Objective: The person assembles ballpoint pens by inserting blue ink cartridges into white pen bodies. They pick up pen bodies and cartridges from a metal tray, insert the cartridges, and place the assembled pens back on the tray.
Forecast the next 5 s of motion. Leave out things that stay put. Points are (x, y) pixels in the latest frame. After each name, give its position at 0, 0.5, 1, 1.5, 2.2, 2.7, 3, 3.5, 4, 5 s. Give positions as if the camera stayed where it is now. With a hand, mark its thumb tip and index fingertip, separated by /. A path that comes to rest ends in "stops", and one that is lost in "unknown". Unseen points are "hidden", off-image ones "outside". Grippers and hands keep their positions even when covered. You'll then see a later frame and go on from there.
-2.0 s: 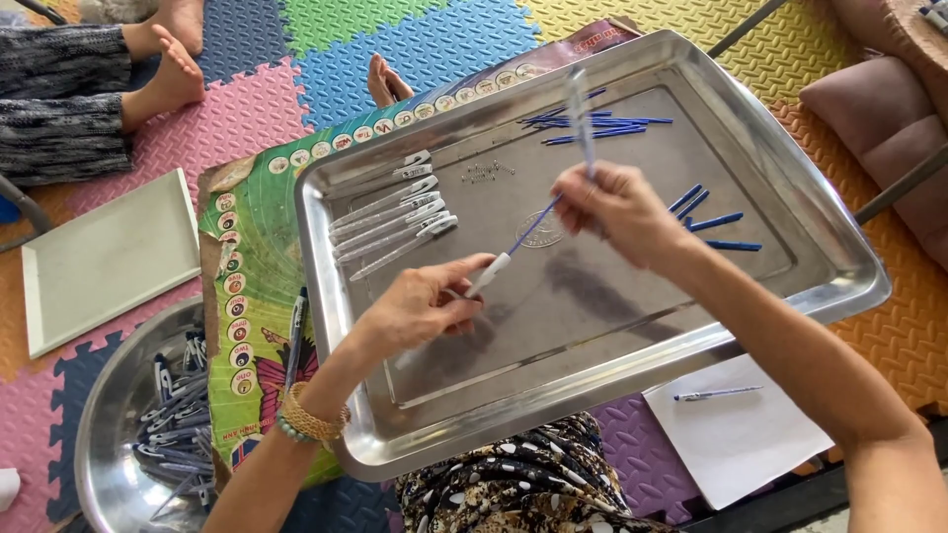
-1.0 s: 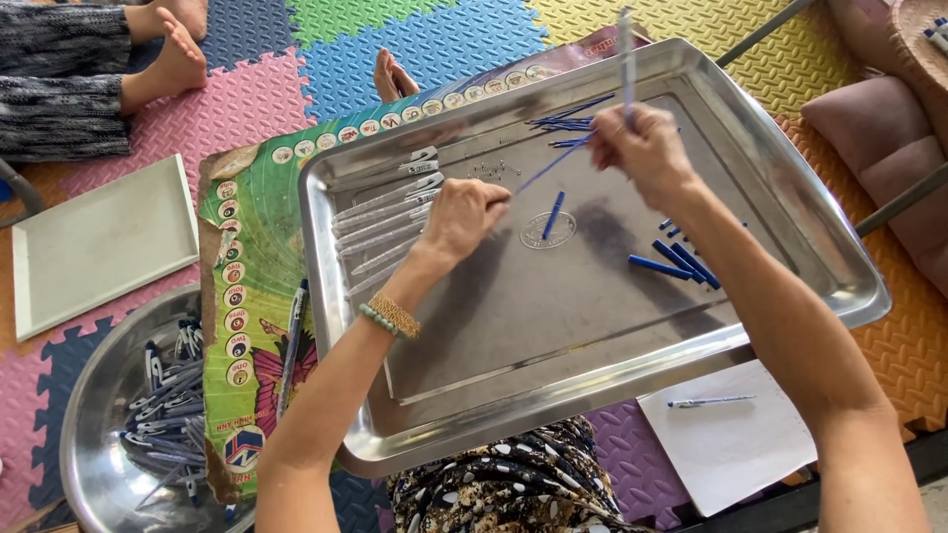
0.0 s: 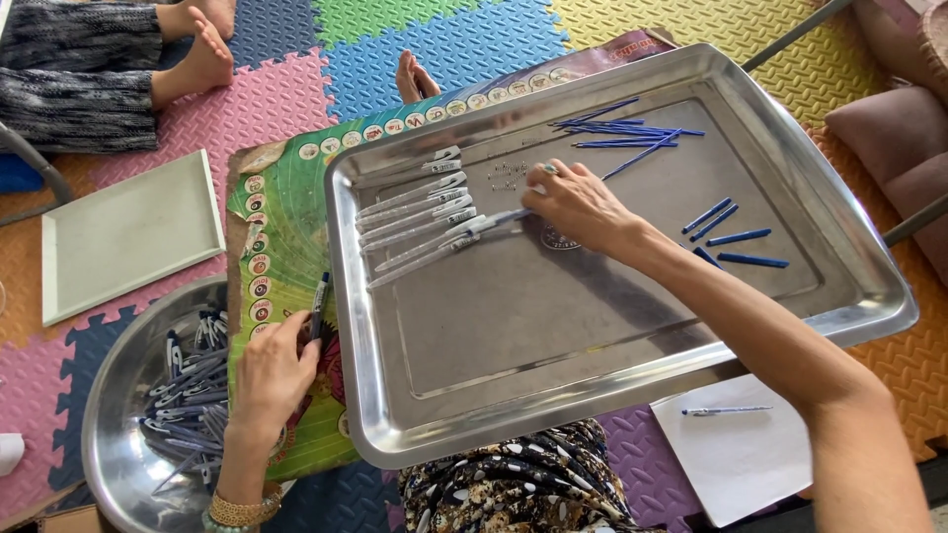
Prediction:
white and blue ballpoint pen: (511, 218) (671, 134) (564, 224) (561, 231) (518, 353) (514, 210) (518, 195) (593, 132) (683, 106) (621, 151)
white ballpoint pen body: (315, 318) (353, 295) (461, 296) (472, 297) (469, 292) (475, 320) (470, 320) (464, 331) (465, 281) (432, 256)
blue pen plunger tube: hidden hidden hidden hidden hidden hidden hidden (548, 205) (658, 153) (658, 153)
left hand: (314, 345)/(306, 316) (366, 304)/(356, 264) (465, 297)/(472, 264) (482, 298)/(483, 258) (484, 290)/(478, 251) (488, 316)/(498, 276) (479, 320)/(495, 275) (471, 332)/(487, 289) (475, 285)/(488, 246) (426, 265)/(435, 254)
right hand: (540, 205)/(527, 203) (638, 162)/(619, 188) (495, 261)/(496, 248) (490, 268)/(491, 257) (483, 298)/(481, 294) (498, 244)/(494, 246) (508, 246)/(497, 250) (570, 171)/(585, 200) (684, 130)/(691, 118) (612, 201)/(605, 200)

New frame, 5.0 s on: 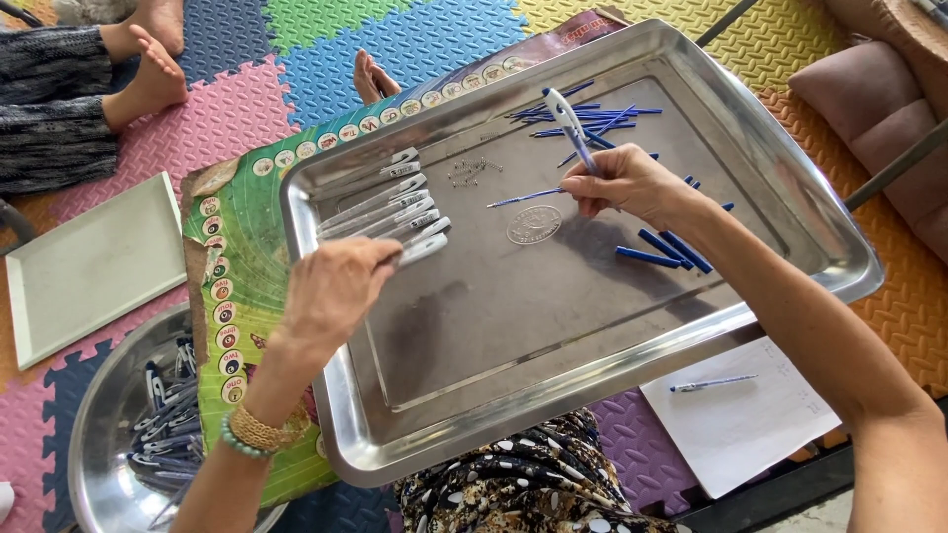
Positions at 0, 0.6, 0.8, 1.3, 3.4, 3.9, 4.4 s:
white and blue ballpoint pen: (573, 136) (614, 157) (620, 161) (696, 201) hidden hidden (649, 201)
thin blue ink cartridge: (533, 195) (569, 212) (578, 213) (674, 233) hidden hidden hidden
bunch of ballpoint pens: hidden hidden hidden hidden (204, 393) (114, 460) (148, 438)
left hand: (387, 273)/(396, 259) (525, 246)/(523, 226) (545, 237)/(551, 226) (497, 185)/(485, 169) (254, 401)/(188, 409) (178, 442)/(152, 439) (204, 394)/(185, 386)
right hand: (569, 188)/(563, 188) (618, 196)/(606, 198) (619, 200)/(609, 201) (703, 219)/(700, 193) (652, 160)/(655, 161) (626, 178)/(631, 176) (614, 202)/(604, 203)

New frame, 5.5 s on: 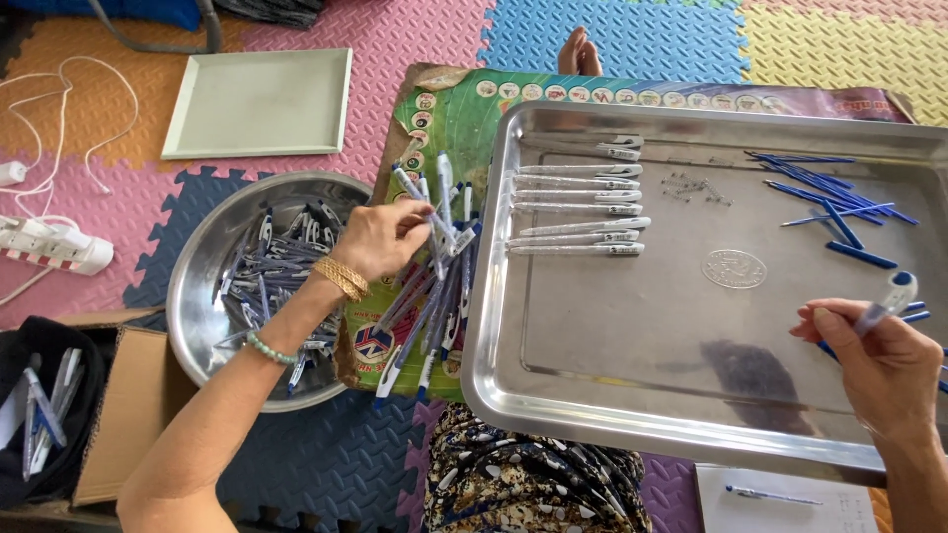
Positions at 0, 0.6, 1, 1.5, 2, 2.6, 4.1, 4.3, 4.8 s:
white and blue ballpoint pen: (877, 311) (900, 321) (851, 298) (794, 283) (781, 303) (758, 210) (876, 185) (889, 184) (937, 169)
bunch of ballpoint pens: (434, 289) (447, 272) stops
white ballpoint pen body: (422, 204) (392, 193) (518, 244) (607, 288) (605, 288) (607, 318) (524, 196) (553, 187) (550, 216)
thin blue ink cartridge: hidden hidden hidden hidden hidden hidden (776, 229) (783, 228) (818, 204)
left hand: (421, 226)/(429, 212) (406, 211)/(394, 170) (530, 255)/(539, 235) (633, 307)/(647, 254) (642, 304)/(643, 251) (647, 330)/(663, 290) (563, 208)/(575, 211) (607, 207)/(609, 214) (556, 237)/(570, 223)
right hand: (820, 316)/(812, 307) (893, 306)/(822, 313) (710, 293)/(711, 277) (670, 277)/(680, 264) (653, 276)/(668, 276) (704, 250)/(693, 252) (834, 212)/(821, 219) (846, 215)/(833, 218) (889, 195)/(880, 190)

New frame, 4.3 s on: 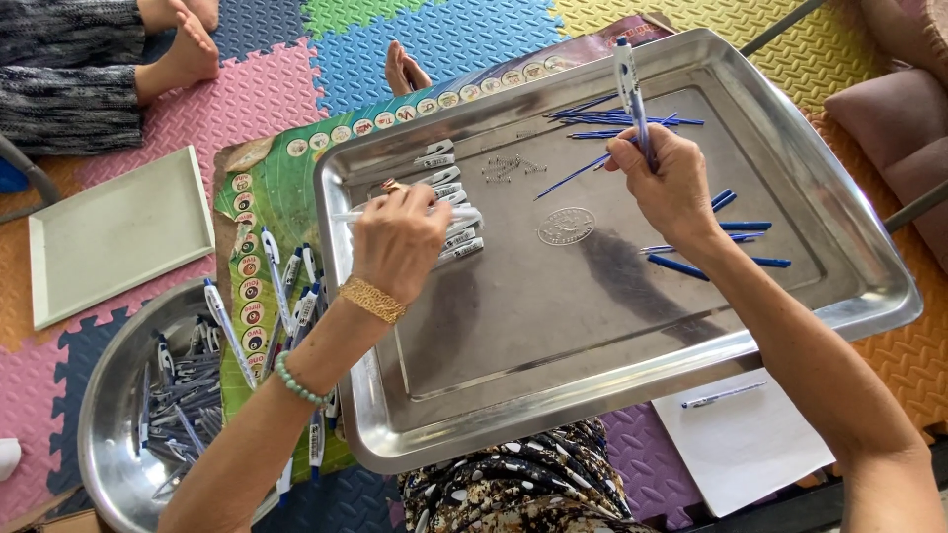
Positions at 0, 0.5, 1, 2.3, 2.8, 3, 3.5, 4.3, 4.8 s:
white and blue ballpoint pen: (634, 104) (677, 73) (634, 89) (554, 211) (549, 245) (518, 342) (516, 164) (734, 165) (698, 61)
white ballpoint pen body: (393, 210) (412, 233) (418, 232) hidden hidden hidden hidden hidden hidden
thin blue ink cartridge: (576, 173) (607, 137) (617, 189) stops
white ballpoint pen body: (228, 333) (228, 333) (227, 333) (447, 278) (460, 278) (461, 272) (488, 310) (499, 336) (472, 226)
thin blue ink cartridge: hidden hidden hidden hidden hidden hidden hidden (577, 224) (604, 157)
left hand: (433, 214)/(437, 219) (413, 255)/(420, 237) (258, 313)/(215, 298) (459, 279)/(466, 238) (470, 273)/(473, 240) (474, 268)/(479, 237) (497, 310)/(510, 254) (513, 329)/(542, 261) (479, 228)/(498, 207)
right hand: (617, 143)/(611, 148) (655, 108)/(648, 106) (630, 118)/(631, 120) (475, 248)/(477, 234) (476, 261)/(476, 258) (481, 273)/(480, 271) (510, 213)/(517, 222) (711, 197)/(721, 184) (655, 98)/(645, 119)

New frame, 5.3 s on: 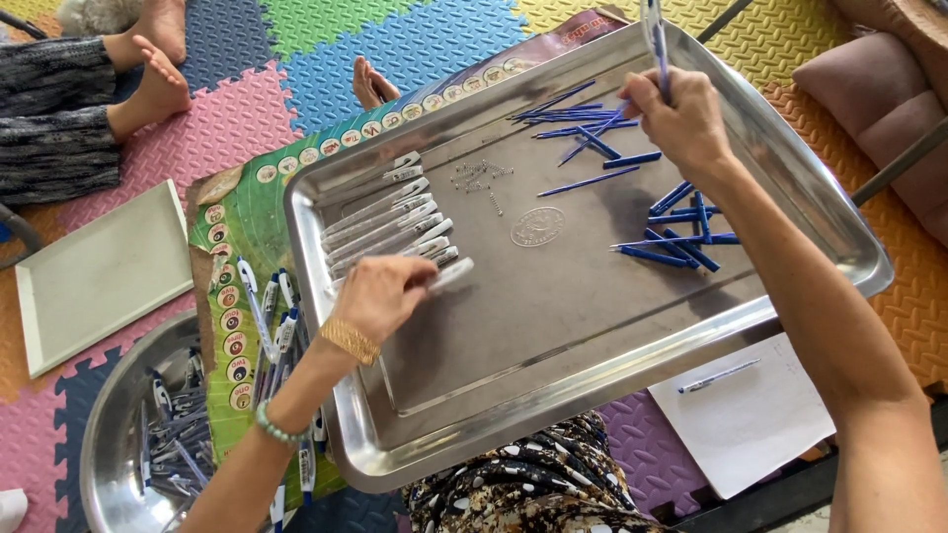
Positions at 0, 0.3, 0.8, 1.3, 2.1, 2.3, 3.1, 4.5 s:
white and blue ballpoint pen: (658, 44) (650, 68) (649, 82) (682, 97) (539, 222) (544, 220) (514, 164) (496, 128)
white ballpoint pen body: (255, 305) (255, 305) (257, 305) (221, 281) (441, 288) (443, 285) (458, 304) (385, 245)
left hand: (427, 286)/(436, 271) (389, 299)/(381, 261) (261, 324)/(252, 321) (245, 300)/(236, 276) (441, 287)/(452, 252) (446, 288)/(452, 250) (464, 300)/(478, 266) (410, 242)/(408, 247)
right hand: (627, 84)/(619, 101) (647, 91)/(647, 84) (624, 105)/(618, 111) (629, 123)/(608, 150) (458, 266)/(461, 248) (462, 263)/(463, 249) (467, 212)/(468, 224) (519, 139)/(527, 134)

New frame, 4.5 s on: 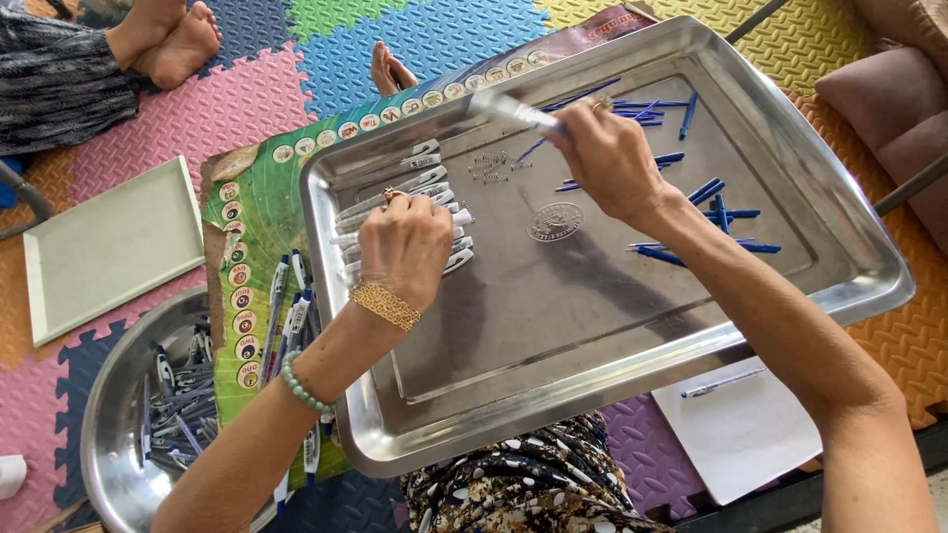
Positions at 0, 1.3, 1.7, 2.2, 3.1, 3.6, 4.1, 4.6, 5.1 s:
white and blue ballpoint pen: (526, 116) (725, 61) (692, 94) (575, 200) (546, 204) (543, 206) (523, 298) (518, 129) (735, 50)
white ballpoint pen body: (403, 230) (414, 250) (414, 250) hidden hidden hidden hidden hidden hidden
thin blue ink cartridge: (539, 144) (628, 185) stops
white ballpoint pen body: (274, 311) hidden (262, 308) (365, 272) (434, 274) (440, 269) (448, 269) (481, 285) (460, 238)
blue plunger with ink cartridge: hidden hidden hidden hidden hidden hidden hidden (513, 212) (653, 143)
left hand: (429, 228)/(426, 233) (351, 298)/(334, 265) (265, 339)/(260, 318) (387, 272)/(395, 244) (451, 273)/(454, 232) (457, 268)/(458, 230) (459, 260)/(461, 228) (490, 286)/(499, 249) (459, 233)/(474, 230)
right hand: (549, 128)/(558, 123) (706, 97)/(691, 125) (646, 141)/(642, 162) (493, 249)/(497, 229) (466, 238)/(470, 226) (466, 235)/(475, 225) (459, 261)/(462, 259) (516, 179)/(518, 192) (696, 82)/(693, 115)

